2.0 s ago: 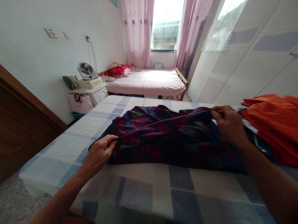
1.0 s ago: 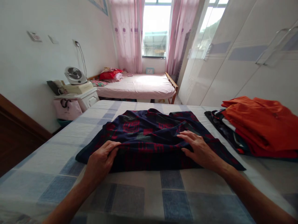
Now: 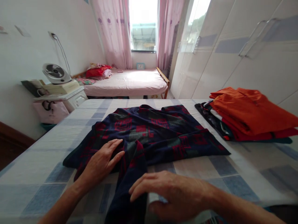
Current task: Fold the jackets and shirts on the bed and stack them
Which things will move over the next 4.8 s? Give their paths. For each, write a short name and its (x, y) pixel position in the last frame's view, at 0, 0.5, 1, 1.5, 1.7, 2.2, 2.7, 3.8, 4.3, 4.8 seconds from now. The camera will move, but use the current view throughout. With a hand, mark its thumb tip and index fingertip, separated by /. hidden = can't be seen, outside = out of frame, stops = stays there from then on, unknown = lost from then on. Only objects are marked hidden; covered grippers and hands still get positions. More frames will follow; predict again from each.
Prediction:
dark navy shirt with red and green pattern: (147, 137) (145, 136) (150, 138) (154, 142) (151, 138) (150, 131) (149, 133) (150, 138) (146, 136) (146, 138)
left hand: (122, 151)/(122, 140) (116, 145)/(118, 143) (138, 132)/(137, 125) (129, 123)/(129, 118) (123, 111)/(122, 107) (103, 101)/(102, 97) unknown
right hand: (155, 204)/(133, 200) (204, 132)/(199, 132) (191, 116)/(191, 118) (190, 107)/(191, 107) (187, 110)/(187, 110) (202, 103)/(199, 98) (208, 83)/(208, 87) (190, 117)/(192, 118) (184, 137)/(180, 130) (150, 164)/(146, 171)

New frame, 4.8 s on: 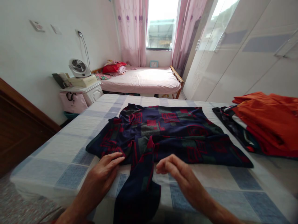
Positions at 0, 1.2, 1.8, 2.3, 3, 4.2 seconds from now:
left hand: (118, 167)/(126, 158) (133, 136)/(134, 132) (129, 133)/(131, 129) (133, 136)/(135, 135) (145, 128)/(144, 128) (131, 108)/(129, 106)
right hand: (168, 164)/(162, 170) (216, 97)/(218, 93) (202, 121)/(202, 113) (221, 137)/(214, 131) (227, 125)/(223, 124) (200, 116)/(194, 115)

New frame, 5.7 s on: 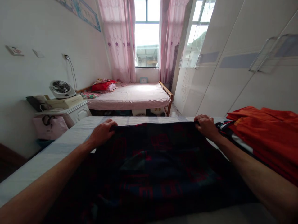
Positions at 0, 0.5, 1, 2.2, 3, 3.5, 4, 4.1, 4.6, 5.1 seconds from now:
dark navy shirt with red and green pattern: (151, 168) (153, 180) (139, 185) (136, 189) (146, 182) (137, 189) (140, 191) (146, 186) (142, 185) (144, 179)
left hand: (114, 132)/(116, 130) (105, 169)/(113, 166) (103, 165)/(107, 156) (98, 162)/(104, 154) (105, 163)/(110, 161) (96, 192)/(107, 164) unknown
right hand: (197, 124)/(195, 123) (213, 146)/(208, 145) (158, 134)/(155, 135) (120, 166)/(117, 168) (119, 143)/(119, 147) outside/(113, 200) (184, 187)/(172, 169) (196, 171)/(195, 165) (191, 147)/(191, 143) (203, 155)/(203, 151)

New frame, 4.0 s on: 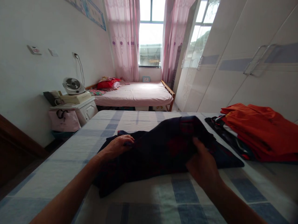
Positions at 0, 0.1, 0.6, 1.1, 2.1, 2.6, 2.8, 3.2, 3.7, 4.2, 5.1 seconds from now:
right hand: (188, 143)/(180, 138) (195, 142)/(194, 139) (191, 130)/(192, 127) (200, 137)/(200, 134) (190, 138)/(188, 133) (209, 135)/(205, 132) (222, 139)/(217, 134) (220, 160)/(213, 152) (220, 161)/(214, 152) (175, 166)/(168, 154) (138, 161)/(133, 160)

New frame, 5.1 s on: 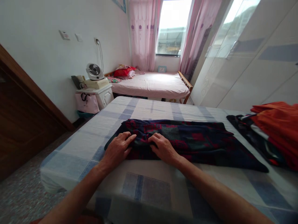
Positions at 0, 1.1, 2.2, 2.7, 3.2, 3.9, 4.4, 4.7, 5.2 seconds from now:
dark navy shirt with red and green pattern: (177, 141) (182, 142) (183, 142) (185, 138) (218, 146) (212, 145) (215, 138) (195, 152) (190, 152)
left hand: (131, 145)/(137, 135) (136, 142)/(142, 141) (127, 130)/(124, 137) (147, 123)/(148, 121) (251, 122)/(239, 118) (196, 121)/(188, 122) (192, 128)/(189, 125) (173, 160)/(169, 160) (172, 144)/(173, 135)
right hand: (154, 144)/(150, 143) (166, 140)/(164, 136) (156, 135)/(155, 124) (159, 117)/(147, 118) (279, 137)/(255, 133) (243, 151)/(243, 149) (250, 125)/(244, 122) (204, 116)/(203, 110) (211, 132)/(208, 134)

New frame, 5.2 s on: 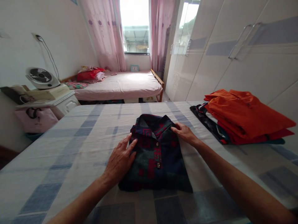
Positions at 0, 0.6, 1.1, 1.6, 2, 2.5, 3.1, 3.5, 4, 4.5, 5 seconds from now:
dark navy shirt with red and green pattern: (156, 154) (155, 153) (156, 157) (157, 148) (156, 148) (157, 146) (156, 151) (156, 156) (157, 153) (156, 155) (158, 151)
left hand: (135, 152)/(136, 141) (138, 189)/(137, 161) (153, 121)/(156, 120) (158, 127)/(158, 127) (163, 129)/(166, 128) (157, 124)/(154, 116) (147, 118)/(146, 115) (137, 118)/(137, 114) (130, 189)/(140, 171) (129, 184)/(141, 177) (138, 171)/(151, 160)
right hand: (172, 127)/(171, 129) (165, 157)/(161, 144) (160, 117)/(163, 120) (164, 115)/(165, 121) (170, 122)/(167, 121) (169, 115)/(168, 117) (174, 113)/(172, 116) (166, 118)/(165, 118) (185, 155)/(184, 152) (189, 169)/(187, 158) (170, 191)/(163, 183)

